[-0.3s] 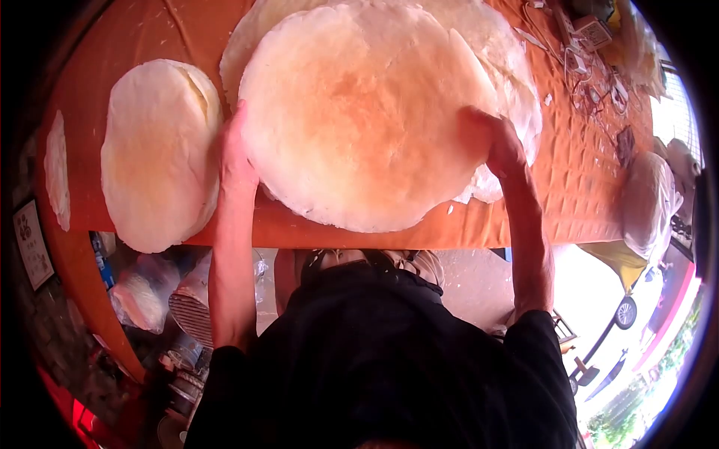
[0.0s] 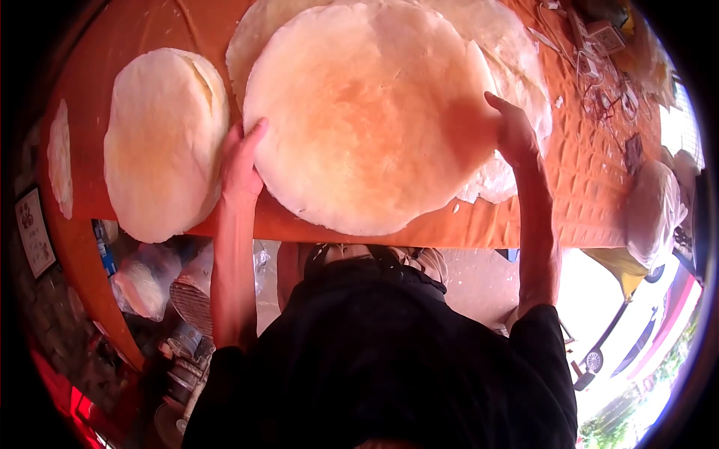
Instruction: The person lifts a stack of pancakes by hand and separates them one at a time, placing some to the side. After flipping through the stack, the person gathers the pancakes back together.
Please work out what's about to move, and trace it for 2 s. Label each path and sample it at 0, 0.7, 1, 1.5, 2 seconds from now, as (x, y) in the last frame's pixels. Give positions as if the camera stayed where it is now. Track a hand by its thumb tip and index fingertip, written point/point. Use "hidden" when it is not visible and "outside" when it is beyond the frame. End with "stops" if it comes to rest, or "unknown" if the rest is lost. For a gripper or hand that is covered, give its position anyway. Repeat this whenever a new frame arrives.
stack of large round golden pancakes: (368, 117) (349, 124) (347, 115) (198, 124) (155, 163)
left hand: (260, 122)/(265, 111) (257, 147)/(253, 134) (266, 148)/(261, 130) (115, 177)/(117, 152) (107, 214)/(113, 200)
right hand: (488, 105)/(474, 108) (477, 104)/(461, 109) (473, 104)/(463, 94) outside (189, 89)/(217, 68)

